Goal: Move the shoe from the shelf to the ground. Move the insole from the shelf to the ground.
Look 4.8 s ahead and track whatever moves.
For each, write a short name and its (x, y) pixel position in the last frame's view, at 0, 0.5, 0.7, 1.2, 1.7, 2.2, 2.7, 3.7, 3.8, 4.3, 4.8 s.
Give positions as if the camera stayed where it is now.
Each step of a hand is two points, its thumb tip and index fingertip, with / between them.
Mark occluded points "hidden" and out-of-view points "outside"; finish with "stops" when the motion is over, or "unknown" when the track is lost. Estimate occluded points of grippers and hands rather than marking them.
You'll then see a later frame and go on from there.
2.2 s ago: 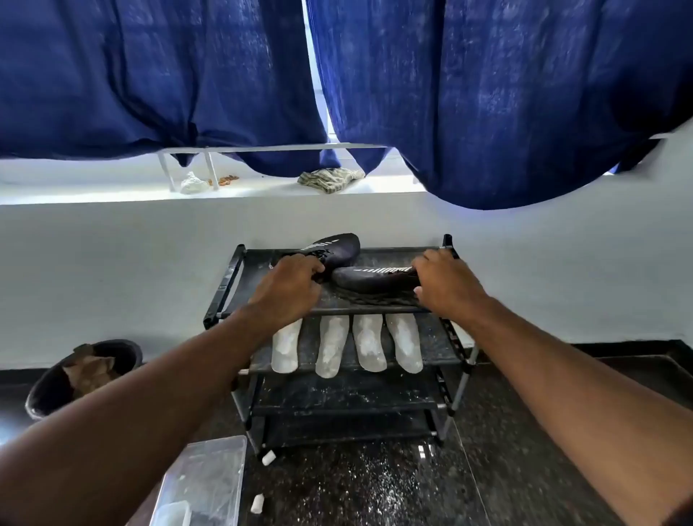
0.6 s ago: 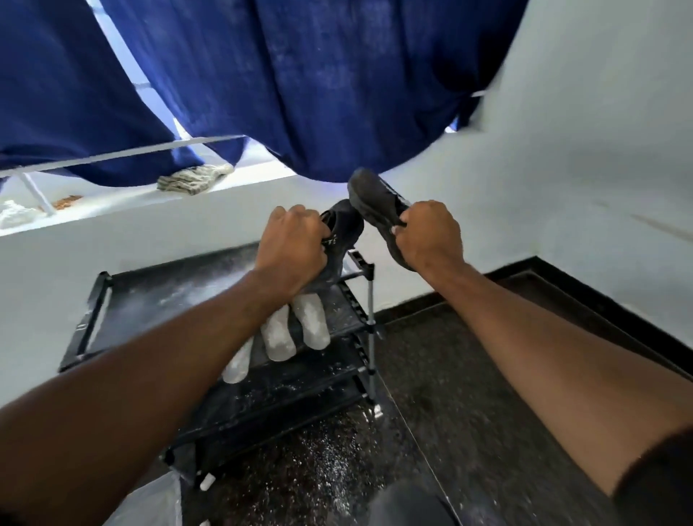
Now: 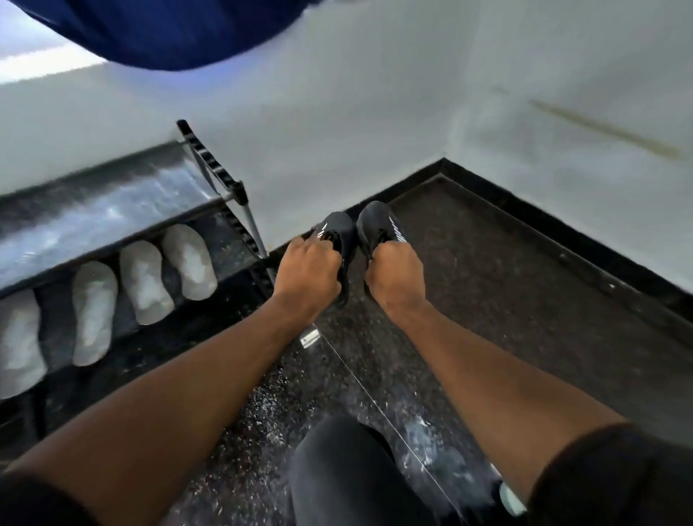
black shoe with white stripes: (335, 244) (343, 306) (343, 317) (339, 338) (319, 344) stops
black shoe with white stripes: (380, 236) (380, 304) (377, 315) (372, 338) (363, 356) stops
left hand: (327, 269)/(329, 267) (334, 358)/(339, 348) (348, 355)/(348, 353) (346, 365)/(342, 366) (332, 324)/(329, 319) (259, 298)/(262, 308) (81, 345)/(97, 360) outside outside outside outside
right hand: (379, 260)/(378, 262) (369, 321)/(371, 324) (366, 332)/(367, 334) (362, 362)/(364, 365) (356, 326)/(359, 329) (288, 269)/(293, 282) (145, 277)/(168, 297) outside outside outside outside

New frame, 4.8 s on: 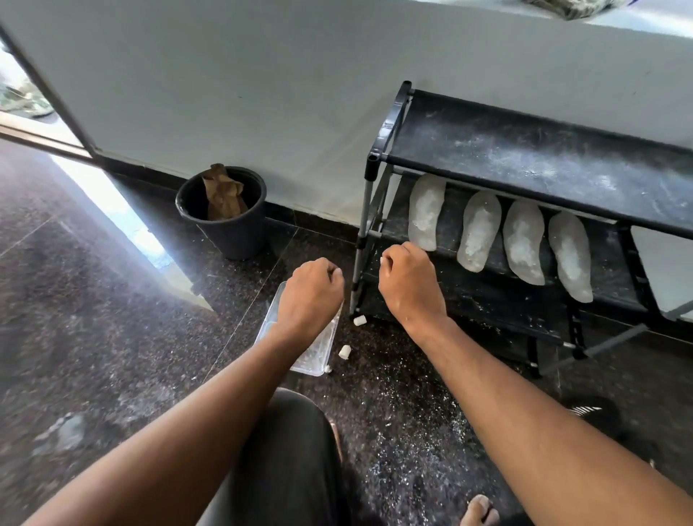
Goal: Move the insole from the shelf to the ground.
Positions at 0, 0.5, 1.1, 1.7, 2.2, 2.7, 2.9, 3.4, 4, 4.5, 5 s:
powdery grey insole: (426, 213) (426, 213) (426, 213) (431, 220) (433, 228) (421, 269) (412, 309) (398, 354) (382, 358) (383, 366) (380, 368)
powdery grey insole: (479, 230) (479, 230) (479, 230) (479, 232) (471, 238) (471, 279) (458, 314) (437, 369) (419, 371) (413, 378) (411, 379)
left hand: (336, 267)/(337, 278) (376, 254)/(376, 259) (414, 228)/(404, 248) (420, 242)/(419, 248) (422, 247)/(412, 256) (406, 300)/(388, 300) (395, 342)/(378, 346) (386, 376)/(374, 375) (369, 382)/(363, 379) (375, 384)/(367, 383) (368, 399)/(357, 396)
right hand: (389, 253)/(387, 261) (403, 247)/(402, 254) (499, 252)/(507, 268) (474, 264)/(476, 269) (473, 268)/(474, 270) (479, 316)/(481, 317) (466, 357)/(466, 358) (448, 403)/(450, 402) (427, 404)/(426, 403) (417, 412)/(419, 415) (414, 413)/(421, 419)

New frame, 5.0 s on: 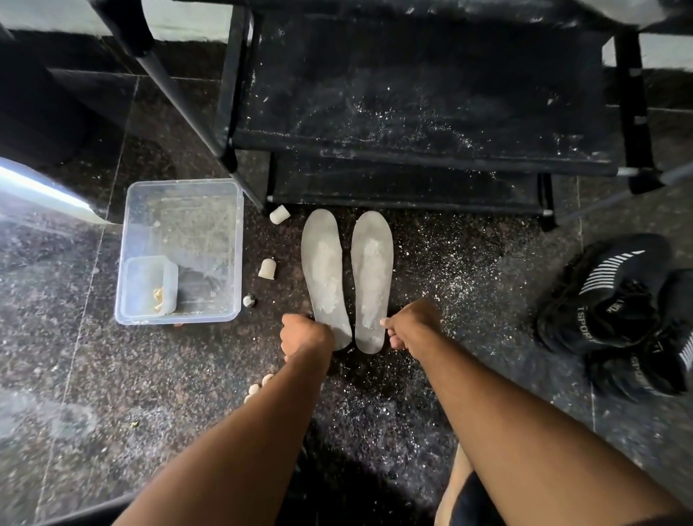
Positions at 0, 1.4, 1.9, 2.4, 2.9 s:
left hand: (317, 324)/(302, 323) outside/(557, 60) (569, 1)/outside (577, 36)/(572, 38) (600, 40)/(577, 44)
right hand: (383, 325)/(394, 328) outside outside outside outside

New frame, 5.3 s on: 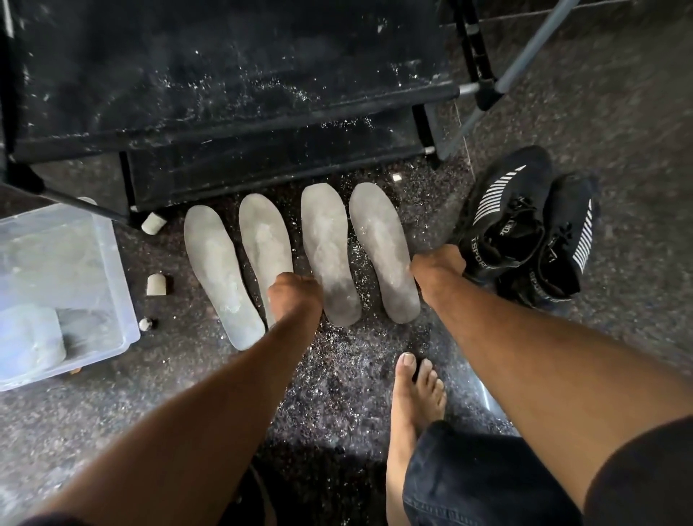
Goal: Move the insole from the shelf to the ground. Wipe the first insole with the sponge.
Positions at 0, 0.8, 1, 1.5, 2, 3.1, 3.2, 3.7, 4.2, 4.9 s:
powdery grey insole: (384, 252) (372, 236) stops
small beige sponge piece: hidden outside outside hidden hidden hidden hidden hidden outside (216, 237)
left hand: (302, 280)/(305, 285) (163, 274)/(187, 282) (81, 291)/(98, 306) outside outside (22, 390)/(12, 373) (21, 385)/(16, 371) outside (15, 321)/(20, 308) (195, 286)/(190, 286)
right hand: (419, 257)/(426, 259) (289, 218)/(281, 217) (230, 229)/(216, 231) (102, 254)/(94, 257) (52, 296)/(38, 303) outside (1, 356)/(0, 351) outside (15, 308)/(30, 306) (231, 236)/(225, 227)

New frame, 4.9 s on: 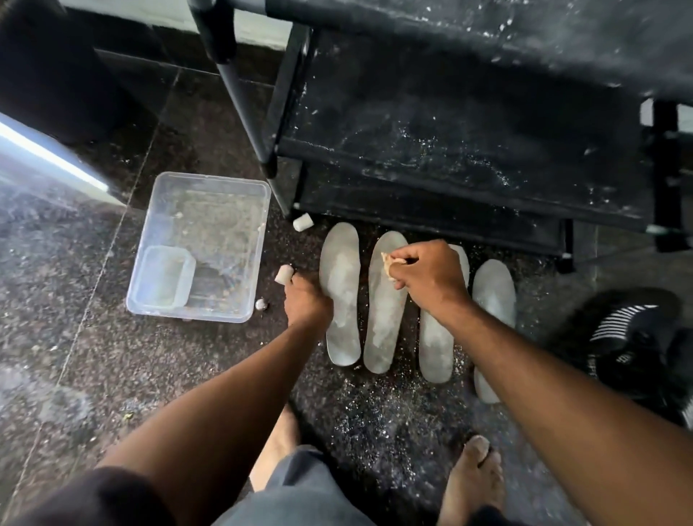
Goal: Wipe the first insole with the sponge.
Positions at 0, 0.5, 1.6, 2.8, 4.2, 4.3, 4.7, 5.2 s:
powdery grey insole: (341, 293) (349, 297) (356, 311) hidden hidden hidden hidden hidden
left hand: (319, 290)/(311, 287) (328, 296)/(322, 297) (319, 283)/(340, 291) unknown
right hand: (394, 267)/(389, 257) (386, 273)/(381, 269) (486, 241)/(469, 224) unknown

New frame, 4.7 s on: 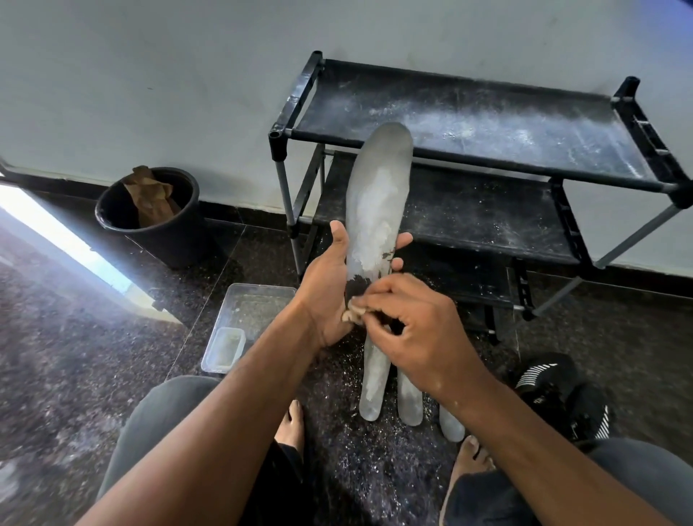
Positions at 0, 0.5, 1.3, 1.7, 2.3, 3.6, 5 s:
powdery grey insole: (376, 222) (367, 220) (377, 218) (386, 224) (382, 226) (375, 227) (394, 240)
small beige sponge piece: (354, 312) (363, 310) (381, 298) (375, 308) (369, 306) (392, 276) (366, 298)
left hand: (338, 222)/(403, 243) (330, 221)/(396, 240) (337, 224)/(404, 244) (342, 222)/(406, 249) (346, 227)/(404, 253) (346, 233)/(395, 249) (367, 249)/(407, 269)
right hand: (365, 310)/(356, 296) (377, 313)/(367, 301) (393, 301)/(382, 291) (387, 306)/(377, 298) (377, 305)/(371, 286) (398, 291)/(392, 287) (384, 314)/(370, 300)

